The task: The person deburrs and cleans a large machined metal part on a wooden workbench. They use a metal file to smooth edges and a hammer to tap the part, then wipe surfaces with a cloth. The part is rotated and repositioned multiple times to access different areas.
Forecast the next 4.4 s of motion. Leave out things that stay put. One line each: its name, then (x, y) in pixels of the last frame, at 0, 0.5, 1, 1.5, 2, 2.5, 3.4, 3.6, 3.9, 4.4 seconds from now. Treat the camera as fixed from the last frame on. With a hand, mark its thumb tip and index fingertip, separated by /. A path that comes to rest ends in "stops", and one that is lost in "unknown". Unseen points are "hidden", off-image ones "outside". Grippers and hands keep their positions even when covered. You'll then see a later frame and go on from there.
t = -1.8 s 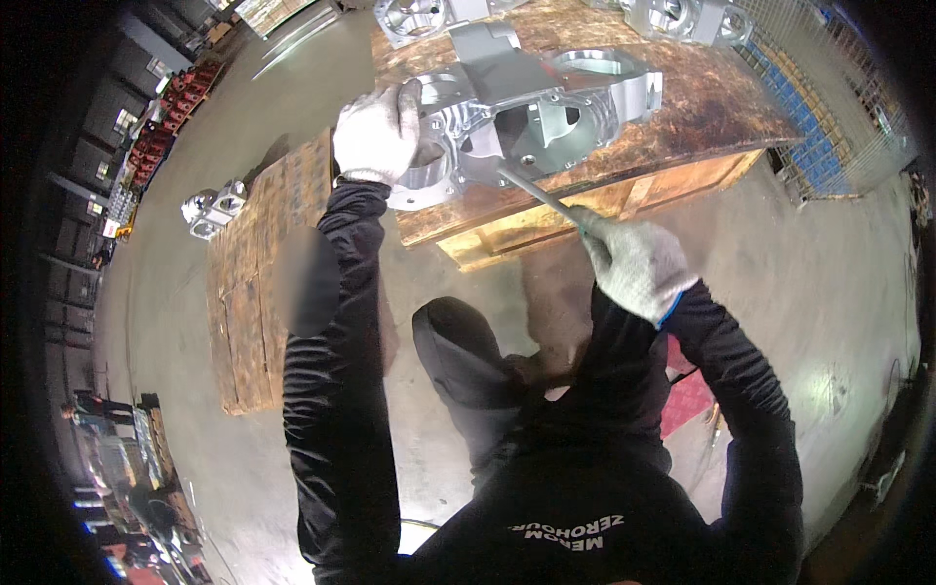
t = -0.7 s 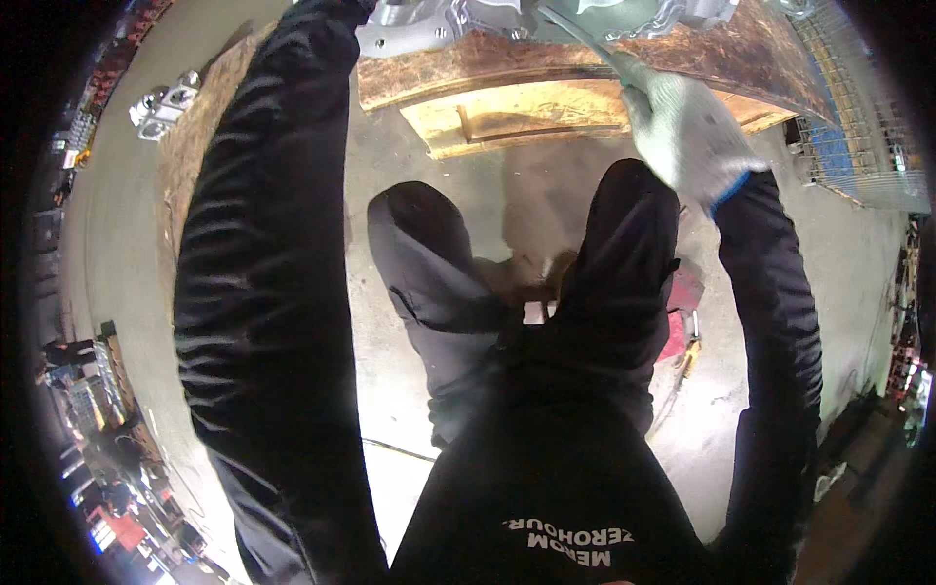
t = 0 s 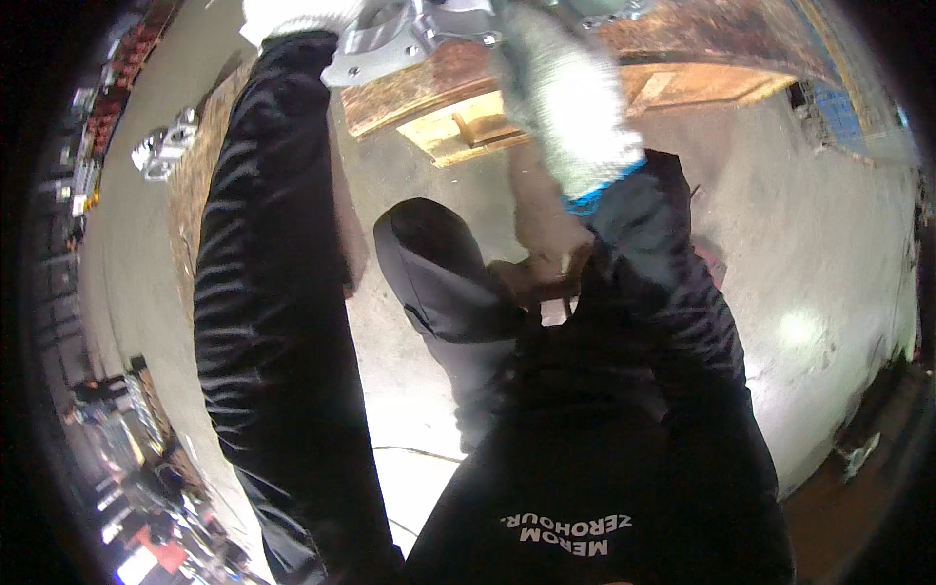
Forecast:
large machined metal housing: (453, 20) outside outside outside outside stops
metal file with green handle: outside outside outside outside outside (715, 127) (673, 272) (673, 272) hidden hidden
left hand: outside outside outside outside outside (548, 287)/(541, 247) (577, 71)/(577, 22) (624, 96)/(634, 51) (571, 254)/(569, 215) (597, 247)/(605, 208)
right hand: (511, 18)/(493, 20) outside (506, 8)/outside (566, 7)/(560, 1) (647, 63)/(613, 36) (728, 205)/(750, 162) (646, 297)/(667, 290) (626, 251)/(654, 249) (625, 234)/(649, 239) (645, 246)/(649, 249)

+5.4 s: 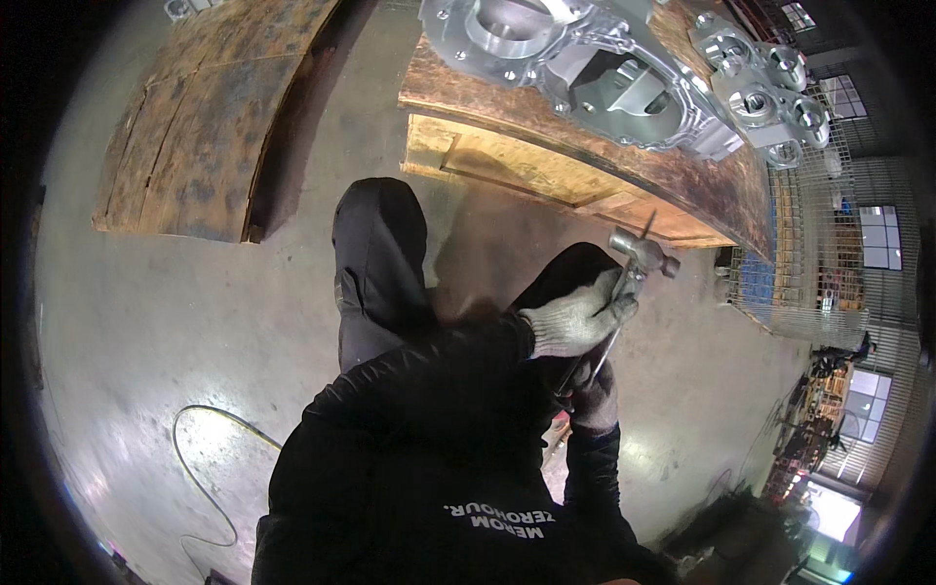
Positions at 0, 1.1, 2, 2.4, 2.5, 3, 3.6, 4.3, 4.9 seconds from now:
ball-peen hammer: (641, 259) (665, 303) (455, 344) (472, 369) (563, 224) (505, 341) (587, 228) (626, 288) (611, 418)
long flat steel chisel: (616, 292) (622, 175) (614, 161) (632, 160) (634, 138) (636, 167) (639, 154) (666, 185) (675, 203)
left hand: (629, 309)/(633, 289) (652, 121)/(636, 147) (653, 117)/(645, 137) (657, 112)/(646, 135) (648, 106)/(638, 127) (662, 129)/(646, 136) (658, 120)/(648, 135) (672, 163)/(662, 164) (676, 152)/(675, 163)
right hand: (574, 367)/(572, 357) (613, 334)/(612, 330) (508, 360)/(510, 320) (519, 355)/(525, 314) (547, 314)/(567, 267) (520, 354)/(544, 304) (558, 306)/(583, 266) (596, 348)/(616, 303) (585, 369)/(600, 344)

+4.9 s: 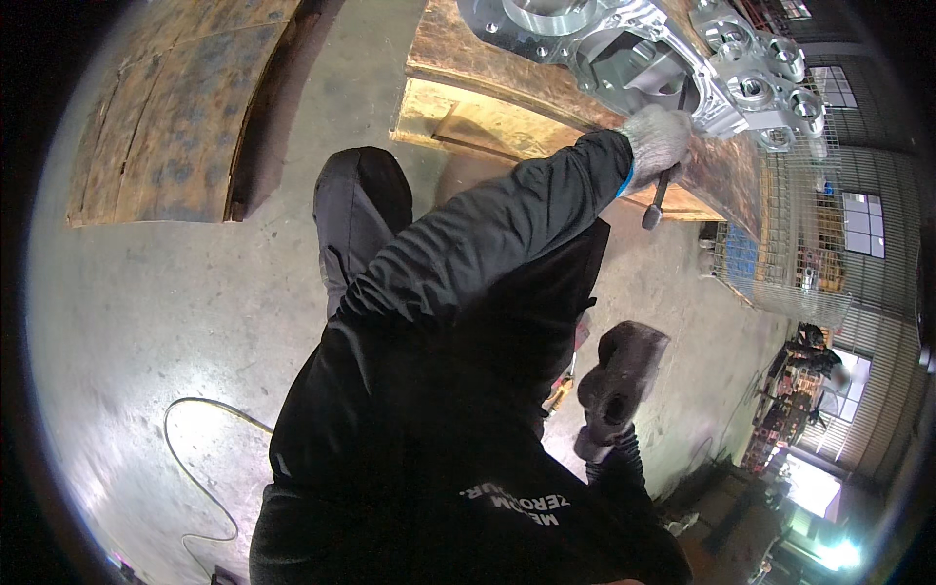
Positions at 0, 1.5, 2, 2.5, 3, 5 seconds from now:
ball-peen hammer: (620, 388) (562, 294) (611, 273) (645, 270) (638, 288) (561, 273)
long flat steel chisel: (665, 175) (465, 111) (399, 108) (450, 216) (447, 232) (401, 71)
left hand: (681, 131)/(679, 141) (597, 127)/(593, 146) (598, 109)/(591, 131) (621, 247)/(615, 226) (627, 223)/(599, 216) (620, 74)/(634, 88)
right hand: (594, 340)/(608, 315) (581, 334)/(576, 294) (617, 320)/(596, 285) (604, 334)/(598, 298) (609, 327)/(601, 299) (545, 297)/(551, 279)

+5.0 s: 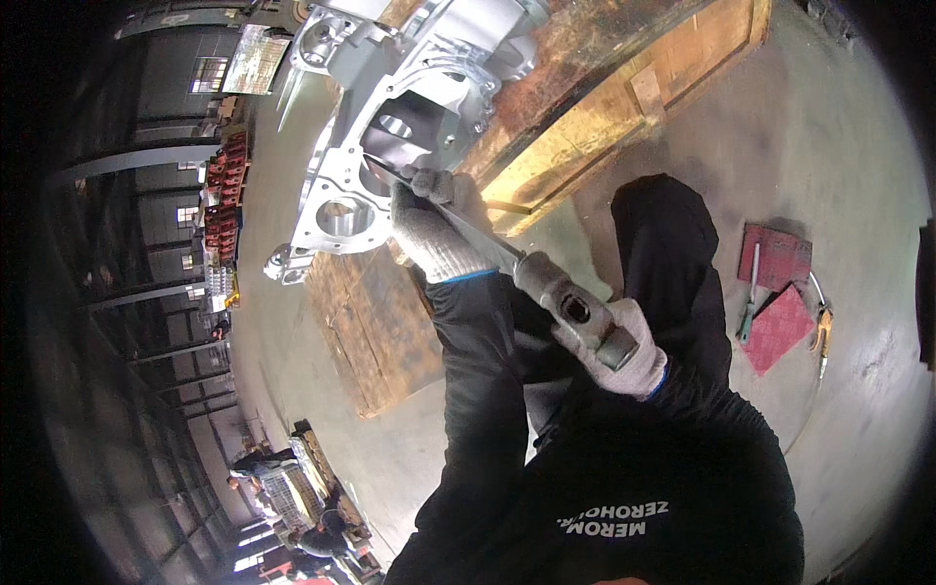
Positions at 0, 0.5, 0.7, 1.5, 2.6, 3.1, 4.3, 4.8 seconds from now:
large machined metal housing: (402, 124) (402, 124) (402, 124) (402, 124) (385, 122) (424, 147) (416, 119) (405, 128)
metal file with green handle: (753, 287) (753, 287) (753, 287) (753, 287) (750, 274) (753, 313) (432, 215) (396, 191)
ball-peen hammer: (575, 309) (600, 276) (606, 274) (586, 245) hidden hidden hidden hidden
long flat steel chisel: (450, 216) (452, 215) (450, 214) (468, 181) (728, 272) hidden hidden hidden
left hand: (404, 172)/(406, 177) (402, 167)/(403, 176) (400, 169)/(403, 177) (391, 158)/(405, 152) (288, 191)/(259, 174) (294, 174)/(296, 194) (310, 161)/(311, 166) (302, 161)/(303, 176)
right hand: (560, 347)/(569, 321) (575, 319)/(581, 305) (578, 317)/(580, 299) (565, 293)/(570, 292) (719, 288)/(734, 280) (746, 311)/(754, 303) (465, 245)/(458, 229) (425, 225)/(417, 234)

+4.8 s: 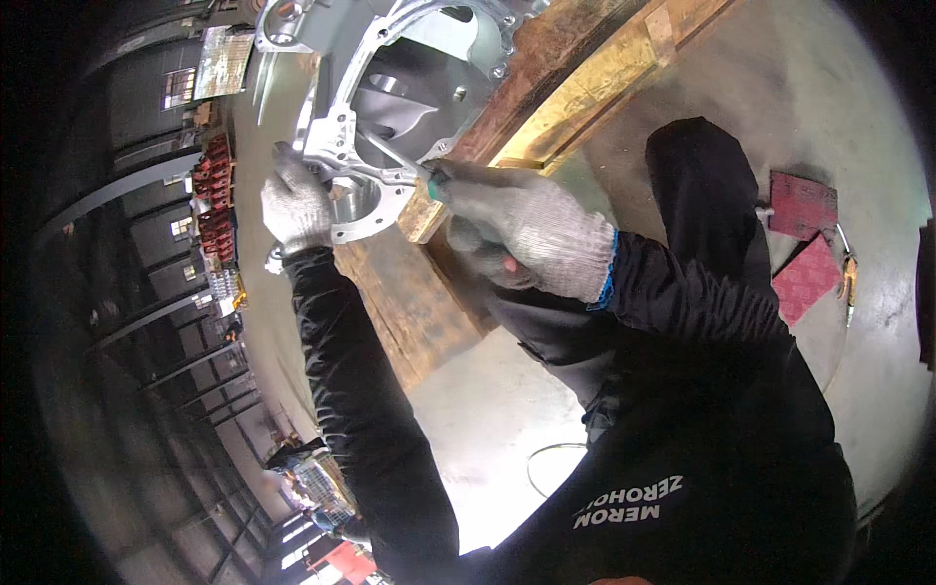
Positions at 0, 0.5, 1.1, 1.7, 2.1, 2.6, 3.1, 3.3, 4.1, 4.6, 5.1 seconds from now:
large machined metal housing: (395, 91) (408, 87) (406, 81) (405, 75) (408, 83) (422, 79) (412, 79) (402, 95) (406, 100) (426, 67) (400, 107)
metal file with green handle: (402, 161) (388, 163) (379, 142) (400, 145) (436, 142) (412, 138) (412, 146) (409, 162) (406, 154) (420, 125) (423, 150)
left hand: (280, 148)/(285, 165) (311, 158)/(320, 181) (292, 140)/(299, 160) (284, 149)/(303, 172) (277, 154)/(289, 174) (297, 131)/(314, 154) (298, 128)/(314, 153) (292, 144)/(307, 167) (298, 135)/(309, 155) (301, 121)/(313, 141) (292, 136)/(310, 164)
right hand: (445, 197)/(434, 209) (423, 182)/(432, 199) (410, 180)/(413, 184) (425, 183)/(428, 182) (449, 182)/(443, 172) (470, 161)/(466, 147) (492, 166)/(470, 140) (495, 170)/(473, 144) (492, 151)/(470, 136) (467, 144)/(472, 129) (467, 149)/(483, 159)

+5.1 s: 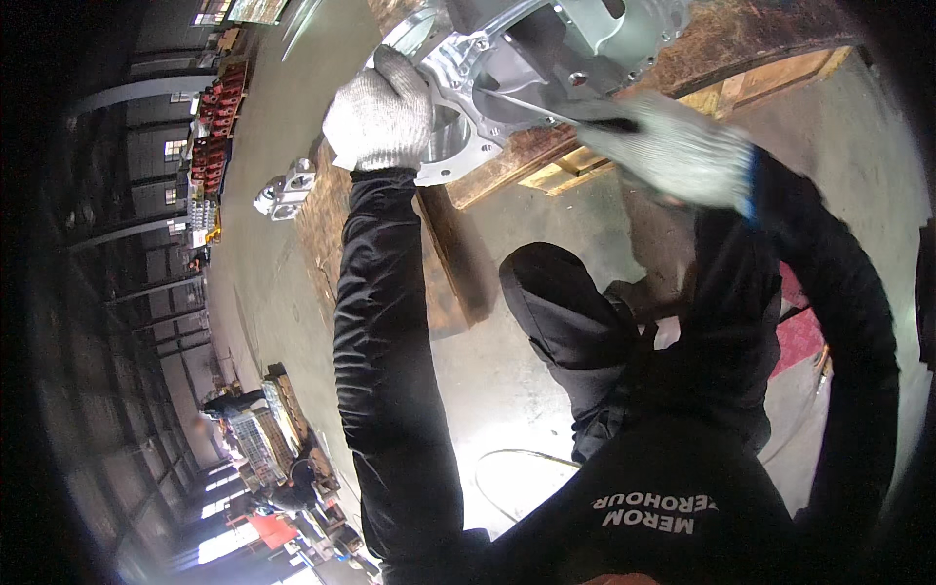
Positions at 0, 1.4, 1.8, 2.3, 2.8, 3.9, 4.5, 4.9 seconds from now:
large machined metal housing: (519, 61) (488, 45) (510, 47) (541, 38) (532, 44) (534, 55) (511, 69) (513, 64)
metal file with green handle: (544, 111) (519, 99) (535, 103) (522, 88) (529, 102) (538, 100) (548, 98) (554, 99)
left hand: (396, 41)/(394, 81) (352, 62)/(337, 82) (364, 70)/(357, 91) (397, 52)/(389, 70) (419, 41)/(405, 64) (416, 42)/(406, 56) (410, 43)/(399, 69) (392, 49)/(381, 78)
right hand: (581, 128)/(582, 144) (532, 135)/(531, 168) (546, 127)/(535, 165) (533, 118)/(529, 138) (565, 117)/(565, 120) (596, 129)/(573, 108) (609, 127)/(601, 106) (572, 121)/(577, 113)

